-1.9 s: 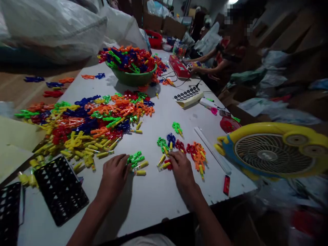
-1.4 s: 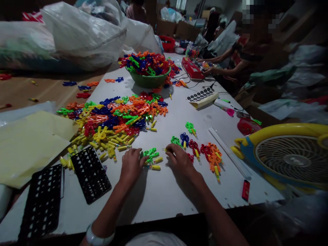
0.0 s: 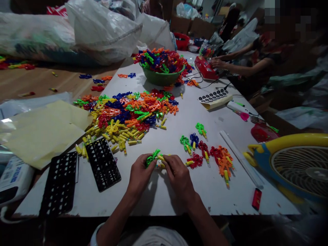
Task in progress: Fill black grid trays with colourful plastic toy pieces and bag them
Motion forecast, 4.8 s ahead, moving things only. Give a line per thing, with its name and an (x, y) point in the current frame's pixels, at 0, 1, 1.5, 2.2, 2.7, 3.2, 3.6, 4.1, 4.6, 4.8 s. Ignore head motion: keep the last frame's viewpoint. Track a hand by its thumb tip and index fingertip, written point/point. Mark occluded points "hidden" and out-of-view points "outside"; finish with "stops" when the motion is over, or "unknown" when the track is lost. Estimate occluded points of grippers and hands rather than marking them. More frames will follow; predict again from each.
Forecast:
green plastic toy piece: (153, 158) (182, 147) stops
blue plastic toy piece: hidden (149, 121) (147, 123) (151, 157) (152, 158) (176, 153) stops
red plastic toy piece: hidden (147, 131) (147, 131) (147, 131) (147, 131) (153, 140) (143, 141) (142, 153) (143, 154) (145, 154)
yellow plastic peg: hidden hidden hidden hidden hidden (166, 157) (157, 162) (154, 156) stops
left hand: (157, 160)/(156, 156) (146, 126)/(144, 118) (147, 126)/(148, 126) (156, 160)/(155, 156) (156, 162)/(157, 158) (154, 142)/(155, 139) (148, 140)/(146, 139) (143, 149)/(143, 148) (147, 153)/(145, 152) (148, 156)/(146, 154)
right hand: (165, 162)/(160, 157) (159, 169)/(156, 170) (167, 158)/(166, 154) (162, 158)/(161, 158) (162, 158)/(161, 158) (176, 154)/(173, 152) (167, 156)/(164, 157) (156, 160)/(155, 160) stops

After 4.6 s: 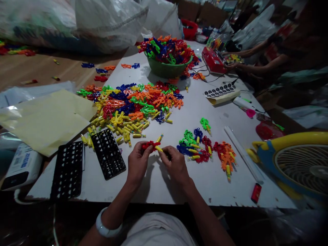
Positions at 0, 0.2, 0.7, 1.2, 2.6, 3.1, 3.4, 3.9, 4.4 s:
red plastic toy piece: (149, 146) (152, 146) (177, 151) (182, 158) stops
blue plastic toy piece: (160, 118) (160, 118) (160, 118) (158, 122) (151, 143) (163, 152) (185, 147) (185, 147) hidden
yellow plastic peg: (159, 149) (159, 149) (186, 150) hidden hidden hidden hidden hidden hidden
left hand: (152, 145)/(150, 144) (153, 148)/(151, 146) (165, 136)/(165, 135) (158, 127)/(161, 126) (155, 147)/(155, 142) (163, 153)/(166, 152) (153, 121)/(157, 111) (153, 128)/(152, 121) (152, 128)/(150, 126)
right hand: (161, 152)/(160, 155) (160, 151)/(160, 154) (189, 148)/(186, 147) (168, 127)/(164, 127) (162, 146)/(158, 145) (168, 153)/(172, 149) (193, 142)/(192, 138) (151, 153)/(149, 153) (167, 139)/(168, 136)

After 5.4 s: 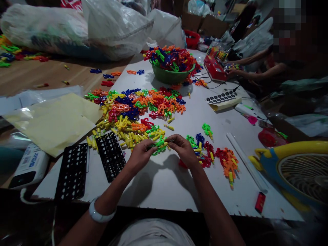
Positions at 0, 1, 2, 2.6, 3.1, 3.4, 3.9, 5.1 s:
green plastic toy piece: (160, 145) (162, 143) (162, 143) (163, 142) (152, 141) (155, 146) (154, 149) (175, 143)
orange plastic toy piece: (139, 127) (144, 135) (157, 148) (189, 139) (184, 136) stops
left hand: (157, 148)/(159, 148) (149, 133)/(148, 135) (156, 150)/(156, 147) (164, 147)/(160, 142) (155, 146)/(153, 146) (158, 151)/(158, 150) (157, 155)/(157, 157) (127, 122)/(129, 122)
right hand: (167, 144)/(165, 141) (171, 139)/(170, 139) (158, 155)/(164, 145) (191, 139)/(191, 133) (165, 143)/(165, 142) (163, 148)/(161, 148) (162, 150)/(160, 150) (172, 124)/(166, 121)

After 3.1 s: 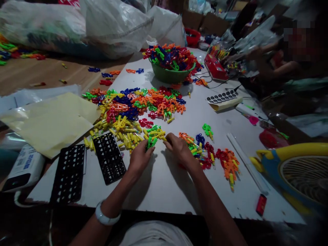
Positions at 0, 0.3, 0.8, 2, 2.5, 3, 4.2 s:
green plastic toy piece: (152, 141) (154, 147) (153, 150) (175, 144) hidden hidden hidden
yellow plastic toy piece: hidden hidden hidden (124, 122) (148, 142) (152, 145) hidden
left hand: (155, 147)/(153, 147) (158, 152)/(158, 151) (156, 156)/(156, 158) (126, 123)/(128, 123) (151, 146)/(150, 143) (151, 151)/(152, 148) (143, 119)/(145, 117)
right hand: (164, 144)/(164, 143) (162, 150)/(161, 149) (161, 151)/(159, 151) (172, 124)/(166, 121) (159, 142)/(157, 139) (157, 147)/(155, 145) (154, 135)/(152, 136)

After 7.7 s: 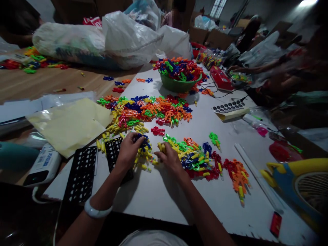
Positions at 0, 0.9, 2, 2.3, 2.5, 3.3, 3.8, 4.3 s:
blue plastic toy piece: (142, 141) (149, 147) (162, 146) (187, 159) (194, 161) hidden hidden hidden
orange plastic toy piece: hidden hidden hidden hidden hidden (154, 144) (153, 144) (181, 145)
left hand: (146, 137)/(142, 136) (151, 147)/(148, 145) (151, 136)/(148, 135) (136, 119)/(136, 113) (138, 119)/(139, 120) (152, 147)/(154, 147) (154, 147)/(154, 148) (131, 127)/(123, 123)
right hand: (158, 152)/(159, 151) (159, 161)/(157, 162) (173, 156)/(172, 158) (191, 149)/(187, 143) (167, 150)/(167, 148) (158, 157)/(157, 165) (157, 154)/(158, 164) (186, 143)/(181, 138)

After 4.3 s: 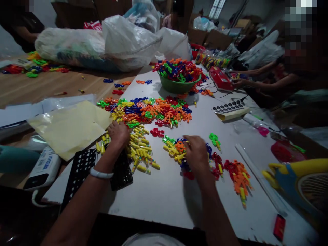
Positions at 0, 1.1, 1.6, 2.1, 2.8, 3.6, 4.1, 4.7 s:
red plastic toy piece: hidden (123, 139) (114, 140) (136, 147) (143, 149) (151, 152) (182, 148) hidden
red plastic toy piece: (157, 133) (157, 133) (157, 133) (157, 133) (157, 133) (157, 133) (160, 134) (158, 150)
left hand: (130, 128)/(123, 124) (130, 139)/(130, 138) (124, 139)/(124, 139) (141, 142)/(141, 143) (148, 148)/(148, 147) (153, 144)/(154, 147) (160, 135)/(160, 137) (165, 155)/(165, 155)
right hand: (186, 144)/(181, 140) (140, 134)/(140, 130) (138, 133)/(137, 132) (151, 157)/(153, 160) (154, 159)/(155, 163) (161, 159)/(158, 159) (180, 150)/(176, 147) (171, 153)/(168, 148)

